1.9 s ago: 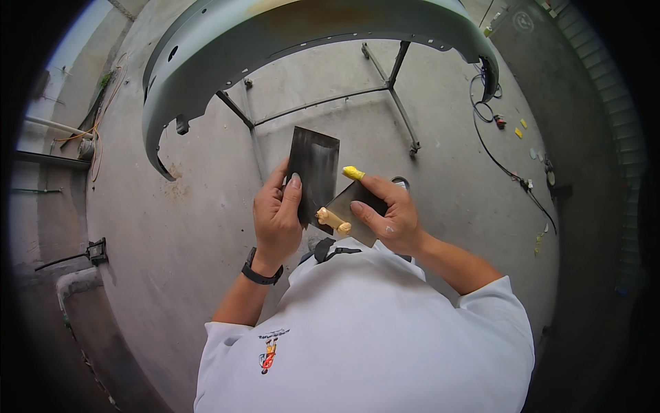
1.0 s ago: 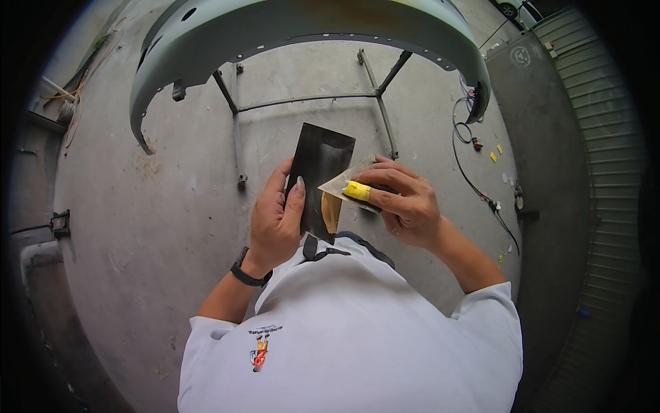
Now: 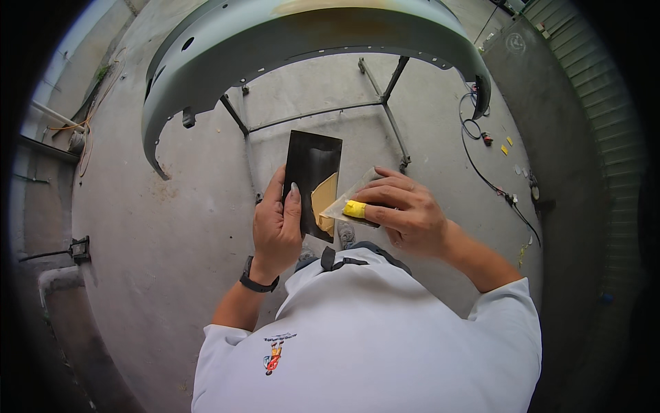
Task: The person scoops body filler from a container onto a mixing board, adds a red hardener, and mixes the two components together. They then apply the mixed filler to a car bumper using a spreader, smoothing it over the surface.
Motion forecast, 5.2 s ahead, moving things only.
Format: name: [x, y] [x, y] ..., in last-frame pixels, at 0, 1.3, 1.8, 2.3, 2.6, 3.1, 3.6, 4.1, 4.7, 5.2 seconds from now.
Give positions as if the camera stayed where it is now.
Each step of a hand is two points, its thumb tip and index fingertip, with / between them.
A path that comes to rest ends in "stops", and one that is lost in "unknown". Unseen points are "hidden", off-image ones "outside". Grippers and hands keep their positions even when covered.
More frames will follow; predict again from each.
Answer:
black rectangular mixing board: [312, 184] [287, 151] [306, 180] [318, 172] [310, 166] [308, 169] [298, 175] [239, 165] [285, 158] [285, 51]
grey metal spreader: [359, 200] [352, 198] [363, 183] [355, 177] [351, 175] [350, 172] [356, 175] [330, 209] [352, 165] [351, 101]
left hand: [295, 190]/[293, 162] [268, 168]/[257, 138] [280, 180]/[288, 158] [292, 177]/[290, 153] [286, 177]/[281, 150] [287, 182]/[283, 150] [278, 188]/[269, 153] [224, 189]/[213, 164] [258, 157]/[267, 138] [268, 57]/[263, 44]
right hand: [370, 214]/[352, 210] [357, 213]/[348, 208] [361, 208]/[353, 204] [376, 187]/[356, 190] [370, 191]/[350, 187] [362, 196]/[345, 194] [365, 188]/[349, 192] [338, 227]/[323, 226] [349, 189]/[342, 184] [352, 118]/[345, 111]

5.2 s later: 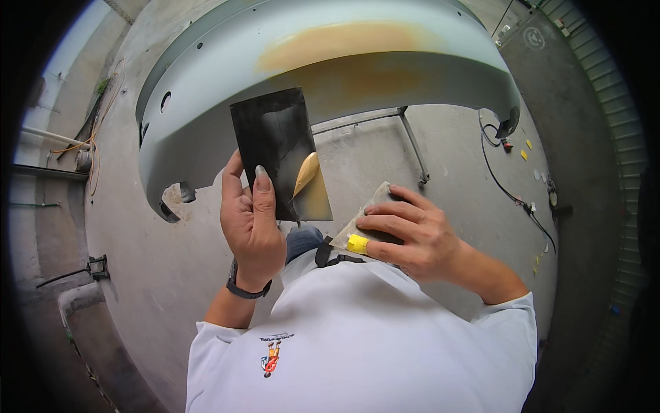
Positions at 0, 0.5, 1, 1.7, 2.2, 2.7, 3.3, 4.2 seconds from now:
black rectangular mixing board: [283, 157] [293, 97] [256, 74] [305, 95] [263, 67] [177, 102] [186, 103] [184, 103]
grey metal spreader: [373, 224] [371, 133] [324, 130] [298, 165] [327, 106] [287, 56] [282, 56] [280, 53]
left hand: [261, 177]/[250, 143] [263, 109]/[267, 77] [240, 94]/[244, 62] [272, 96]/[288, 75] [243, 91]/[241, 58] [158, 121]/[167, 107] [165, 124]/[167, 108] [159, 127]/[169, 112]
right hand: [374, 247]/[367, 244] [357, 162]/[355, 151] [312, 159]/[307, 145] [281, 204]/[261, 195] [315, 148]/[303, 134] [309, 56]/[283, 49] [303, 54]/[275, 50] [300, 51]/[273, 47]

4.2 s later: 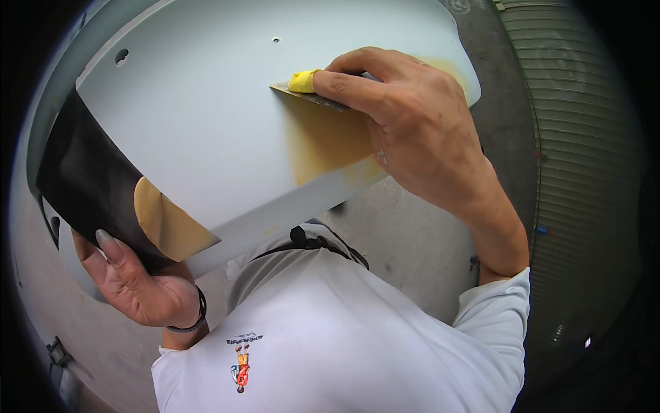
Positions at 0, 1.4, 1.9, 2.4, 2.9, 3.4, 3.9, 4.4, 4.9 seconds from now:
black rectangular mixing board: [119, 186] [111, 203] [105, 205] [113, 202] [109, 201] [112, 204] [106, 212] [112, 213] [103, 217]
grey metal spreader: [330, 93] [357, 180] [373, 190] [368, 120] [339, 127] [413, 111] [363, 120] [374, 171] [406, 175]
left hand: [102, 254]/[99, 213] [107, 267]/[110, 233] [103, 265]/[99, 238] [100, 259]/[106, 226] [101, 263]/[107, 235] [111, 264]/[104, 238] [105, 268]/[93, 236] [109, 264]/[101, 230] [105, 271]/[85, 236]
right hand: [364, 99]/[321, 81] [354, 211]/[344, 200] [354, 210]/[355, 205] [390, 132]/[369, 119] [368, 144]/[342, 123] [441, 115]/[412, 98] [392, 134]/[363, 114] [363, 199]/[365, 195] [387, 204]/[392, 185]

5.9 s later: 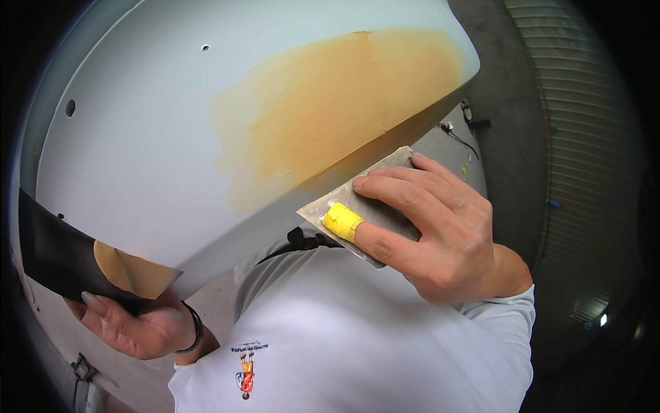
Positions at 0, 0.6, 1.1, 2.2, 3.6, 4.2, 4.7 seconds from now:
black rectangular mixing board: [90, 263] [84, 266] [77, 267] [84, 271] [76, 268] [87, 271] [81, 270]
grey metal spreader: [369, 202] [366, 95] [381, 154] [352, 128] [395, 152] [365, 52] [377, 164]
left hand: [101, 313]/[89, 286] [96, 307]/[79, 284] [97, 312]/[79, 283] [99, 316]/[85, 286] [88, 309]/[80, 281] [93, 310]/[73, 283] [92, 313]/[76, 285]
right hand: [370, 231]/[361, 211] [401, 99]/[357, 80] [372, 195]/[371, 187] [385, 154]/[353, 136] [388, 190]/[385, 181] [406, 61]/[366, 39] [381, 206]/[376, 188]

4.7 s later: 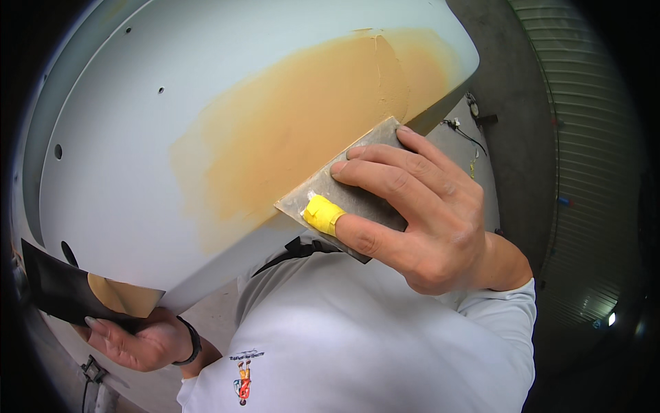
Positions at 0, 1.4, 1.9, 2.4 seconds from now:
grey metal spreader: [353, 188] [399, 162] [398, 86] [382, 119]
left hand: [97, 330]/[81, 304] [85, 322]/[71, 304] [92, 326]/[77, 306] [95, 326]/[85, 300]
right hand: [358, 233]/[350, 216] [385, 191]/[381, 184] [418, 99]/[393, 75] [398, 145]/[375, 127]

